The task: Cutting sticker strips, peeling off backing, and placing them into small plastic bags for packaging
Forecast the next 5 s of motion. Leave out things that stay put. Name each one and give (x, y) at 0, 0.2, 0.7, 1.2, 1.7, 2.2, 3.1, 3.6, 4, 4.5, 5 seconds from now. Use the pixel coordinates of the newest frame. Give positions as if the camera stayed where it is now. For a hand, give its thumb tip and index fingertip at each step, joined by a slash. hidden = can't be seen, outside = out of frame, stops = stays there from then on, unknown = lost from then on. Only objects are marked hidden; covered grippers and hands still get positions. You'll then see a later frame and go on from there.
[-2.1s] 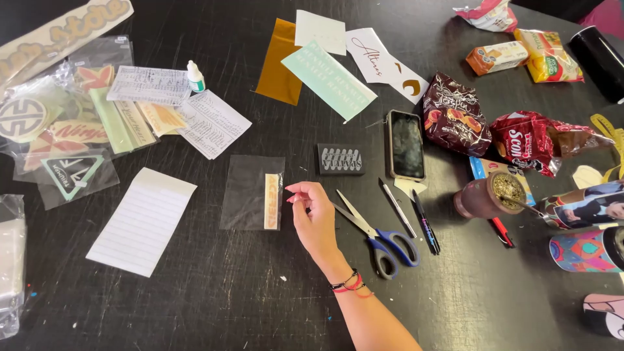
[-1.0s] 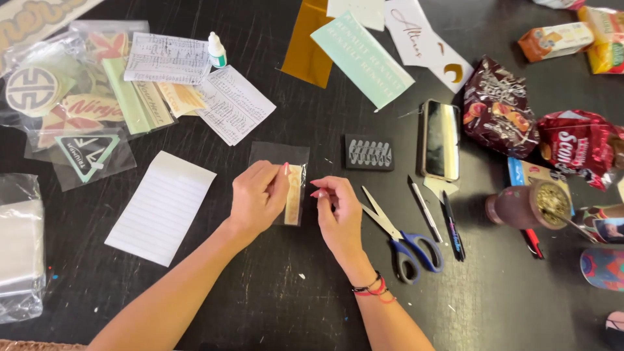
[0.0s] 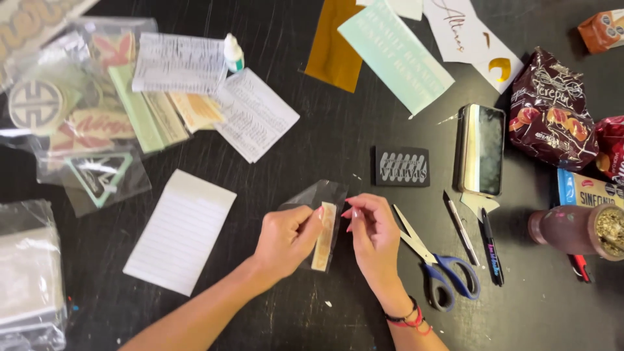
small clear plastic bag with orange sticker strip: (318, 216) (317, 216) (312, 215) (313, 217) (312, 224) (306, 214) (305, 214) (301, 228) stops
bunch of printed white paper slips: (226, 96) (226, 96) (226, 96) (226, 96) (226, 96) (226, 96) (226, 96) (226, 96) (235, 89) (222, 77) (357, 186)
left hand: (318, 215)/(305, 239) (321, 212)/(299, 240) (320, 211)/(305, 238) (324, 212)/(301, 239) (313, 205)/(293, 200) (309, 204)/(292, 198) (308, 200)/(298, 193) (296, 199)/(299, 182) (143, 90)/(168, 68) (68, 92)/(90, 91) (293, 181)/(308, 163)
right hand: (359, 209)/(350, 203) (354, 214)/(345, 208) (353, 216)/(344, 208) (354, 217)/(346, 208) (334, 227)/(329, 216) (333, 224)/(331, 213) (325, 224)/(322, 212) (326, 227)/(326, 201) (330, 243)/(322, 233) (357, 237)/(351, 229) (351, 223)/(357, 197)

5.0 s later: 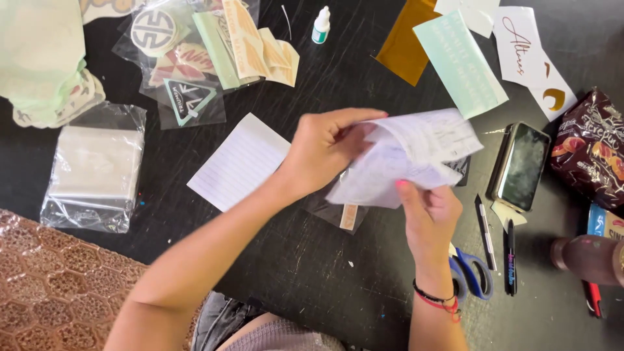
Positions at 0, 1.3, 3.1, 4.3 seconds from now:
bunch of printed white paper slips: (409, 156) (396, 164) (401, 57) (401, 57)
mint green RENAULT sticker sheet: (459, 64) (459, 64) (459, 76) (523, 113)
left hand: (365, 128)/(384, 114) (375, 190)/(365, 168) unknown
right hand: (398, 184)/(407, 164) (410, 182)/(404, 176) (480, 96)/(492, 98) (562, 118)/(577, 91)

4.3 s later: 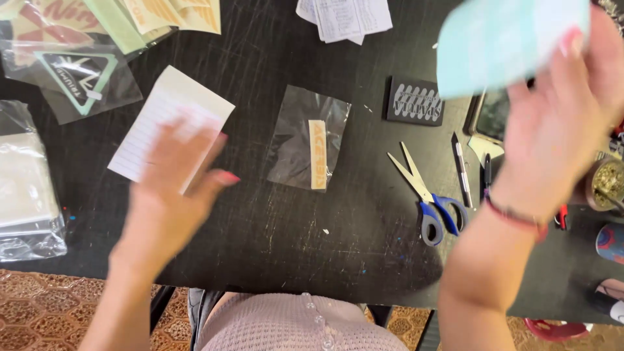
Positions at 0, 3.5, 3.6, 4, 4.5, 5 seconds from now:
mint green RENAULT sticker sheet: (512, 41) (333, 195) stops
large cream roll of transfer tape: hidden (271, 296) (291, 303) (290, 302) (298, 301) (295, 286)
translucent piece of transfer tape: hidden (296, 326) (327, 330) (333, 315) (324, 310) (358, 319)
right hand: (561, 42)/(585, 3) (503, 324)/(496, 308) (506, 319)/(499, 307) (499, 316)/(492, 304) (381, 302)/(380, 291) (423, 287)/(427, 284)

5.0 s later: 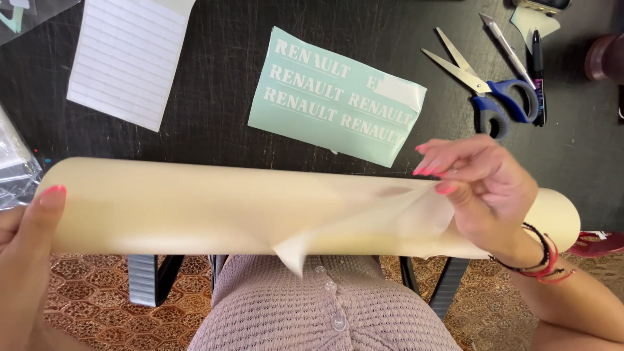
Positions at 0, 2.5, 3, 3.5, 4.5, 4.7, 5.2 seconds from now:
translucent piece of transfer tape: (366, 229) (525, 109) (531, 114) (401, 146) (322, 154) (325, 149) (330, 148)
right hand: (444, 183)/(450, 180) (551, 47)/(618, 18) (565, 71)/(607, 34) (434, 121)/(475, 94) (404, 140)/(405, 145) (408, 138)/(419, 130) (428, 115)/(417, 114)

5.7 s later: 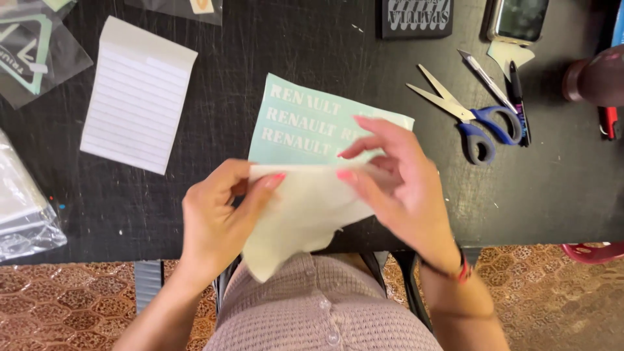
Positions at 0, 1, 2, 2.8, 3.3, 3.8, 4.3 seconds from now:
translucent piece of transfer tape: (307, 210) (290, 161) (290, 161) (283, 159) (279, 159) (282, 156) (278, 168)
left hand: (271, 182)/(269, 181) (260, 105)/(241, 131) (263, 101)/(242, 127) (249, 101)/(229, 129) (244, 101)/(227, 131) (246, 102)/(228, 129) (316, 195)/(328, 133)
right hand: (342, 176)/(352, 135) (350, 128)/(358, 141) (347, 128)/(358, 140) (337, 121)/(347, 135) (337, 121)/(346, 136) (338, 124)/(349, 136) (339, 129)/(349, 136)

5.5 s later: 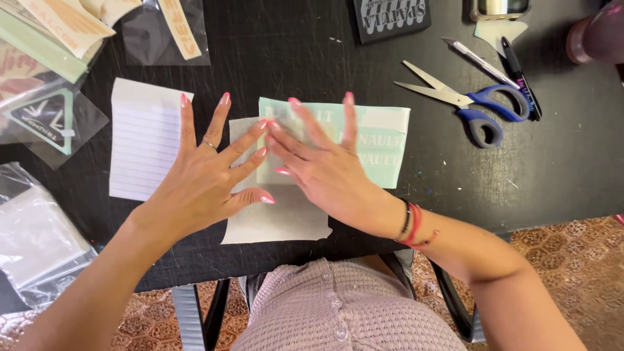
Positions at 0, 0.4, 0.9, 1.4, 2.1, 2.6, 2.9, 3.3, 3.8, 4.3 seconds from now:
translucent piece of transfer tape: (280, 183) (280, 177) (280, 177) (280, 177) (280, 177) (280, 177) (280, 177) (280, 177) (225, 211) (362, 192)
silver craft knife: (482, 63) (482, 63) (479, 60) (374, 115) (272, 183) (317, 182) (360, 188) (366, 145) (290, 134) (473, 135)
left hand: (271, 198)/(267, 149) (272, 197)/(266, 151) (238, 202)/(240, 175) (258, 185)/(229, 142) (265, 184)/(222, 136) (263, 184)/(220, 135) (261, 182)/(223, 135) (282, 266)/(258, 215) (143, 241)/(145, 244) (360, 276)/(371, 239)
right hand: (284, 167)/(270, 137) (367, 156)/(343, 152) (497, 70)/(510, 58) (402, 141)/(395, 129) (269, 189)/(267, 183) (321, 187)/(319, 185) (363, 194)/(358, 188) (366, 162)/(382, 161) (311, 146)/(320, 140) (428, 211)/(448, 193)

